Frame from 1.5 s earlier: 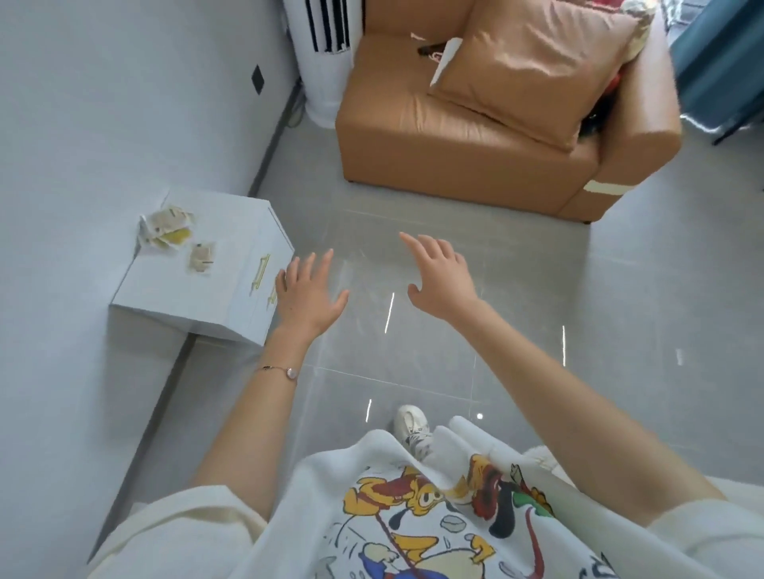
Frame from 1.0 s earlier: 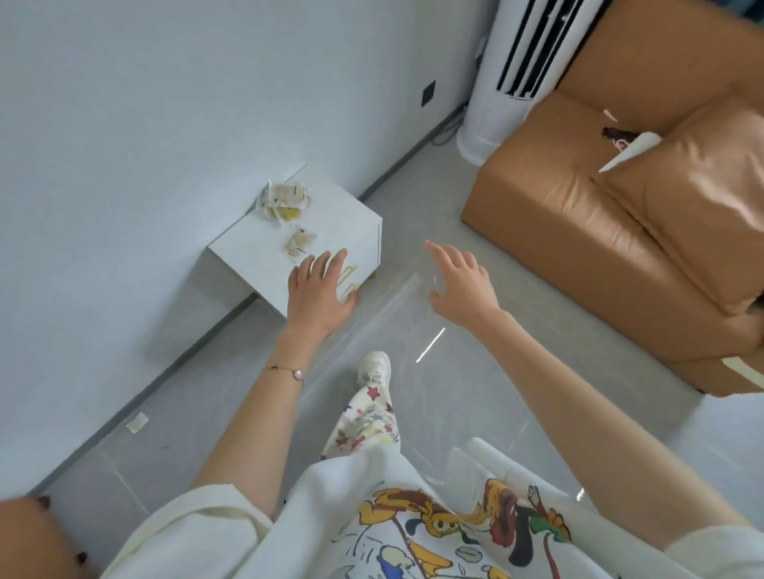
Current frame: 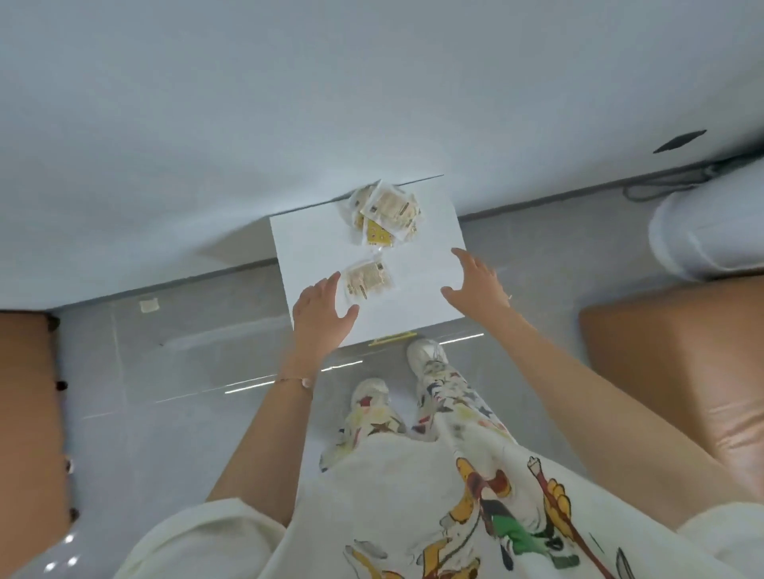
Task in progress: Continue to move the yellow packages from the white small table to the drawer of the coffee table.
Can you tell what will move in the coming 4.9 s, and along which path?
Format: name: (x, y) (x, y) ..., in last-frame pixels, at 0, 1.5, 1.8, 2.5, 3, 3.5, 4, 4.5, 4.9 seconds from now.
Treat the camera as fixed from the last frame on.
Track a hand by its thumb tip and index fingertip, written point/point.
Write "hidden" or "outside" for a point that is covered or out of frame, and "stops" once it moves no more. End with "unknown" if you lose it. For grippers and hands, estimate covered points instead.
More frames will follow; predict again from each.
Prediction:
bunch of beige-backed snack packets: (366, 278) (375, 237) (378, 253) (276, 324) (110, 543) outside outside outside outside
fanned bunch of beige-backed snack packets: (392, 209) (401, 226) (405, 245) (341, 274) (158, 439) outside outside outside outside
left hand: (353, 302)/(334, 271) (367, 245)/(361, 245) (370, 257)/(361, 248) (275, 333)/(252, 329) (118, 557)/(76, 576) outside outside outside outside
right hand: (447, 287)/(455, 247) (405, 240)/(423, 224) (405, 257)/(408, 247) (354, 265)/(352, 245) (168, 430)/(158, 397) outside outside outside outside

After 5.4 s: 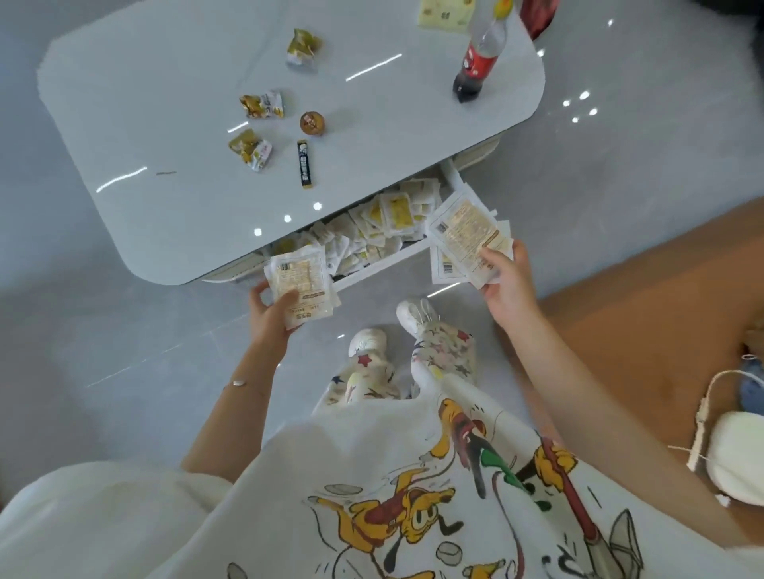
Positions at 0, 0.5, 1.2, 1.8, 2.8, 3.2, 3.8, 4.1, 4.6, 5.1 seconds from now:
bunch of beige-backed snack packets: (301, 284) (324, 247) (340, 243) stops
fanned bunch of beige-backed snack packets: (468, 236) (432, 197) (412, 190) hidden hidden hidden hidden hidden hidden hidden
left hand: (298, 295)/(276, 282) (326, 252)/(311, 250) (313, 237)/(297, 232) (260, 212)/(221, 180) outside outside outside outside outside outside
right hand: (477, 251)/(490, 239) (436, 209)/(442, 200) (417, 189)/(418, 166) (338, 168)/(316, 117) outside outside outside outside outside outside

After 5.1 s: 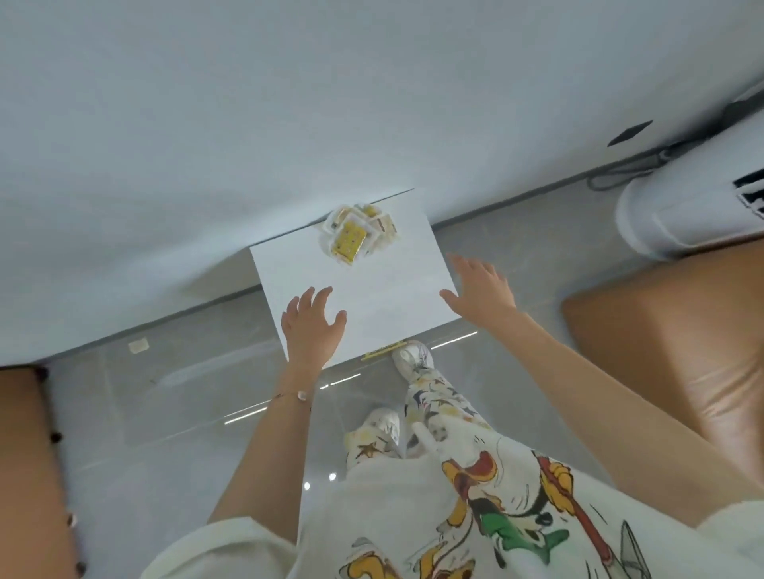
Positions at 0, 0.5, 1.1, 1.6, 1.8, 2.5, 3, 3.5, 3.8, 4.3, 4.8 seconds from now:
bunch of yellow snack packets: (350, 239) (350, 239) (349, 244) (322, 285) (304, 292) (206, 340) (33, 522) outside outside outside outside
bunch of beige and yellow snack packets: (381, 223) (381, 223) (372, 239) (377, 281) (376, 277) (311, 254) (136, 371) outside outside outside outside
left hand: (339, 311)/(327, 288) (349, 252)/(325, 238) (349, 252)/(337, 238) (324, 283)/(315, 287) (304, 291)/(289, 292) (209, 343)/(178, 347) (39, 518)/(2, 538) outside outside outside outside
right hand: (444, 288)/(451, 253) (385, 239)/(398, 212) (368, 246)/(375, 236) (378, 279)/(378, 269) (383, 273)/(381, 264) (318, 250)/(314, 237) (127, 367)/(128, 333) outside outside outside outside

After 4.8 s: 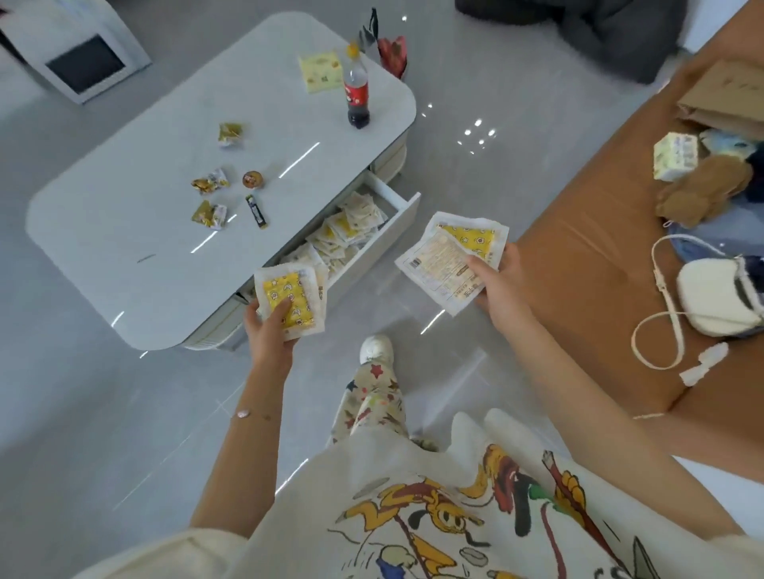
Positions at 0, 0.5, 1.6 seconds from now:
bunch of yellow snack packets: (290, 300) (270, 256) (311, 255)
bunch of beige and yellow snack packets: (452, 260) (387, 189) (353, 216)
left hand: (291, 302)/(269, 296) (271, 255)/(256, 256) (313, 256)/(296, 261)
right hand: (466, 259)/(482, 243) (397, 185)/(406, 174) (353, 216)/(365, 208)

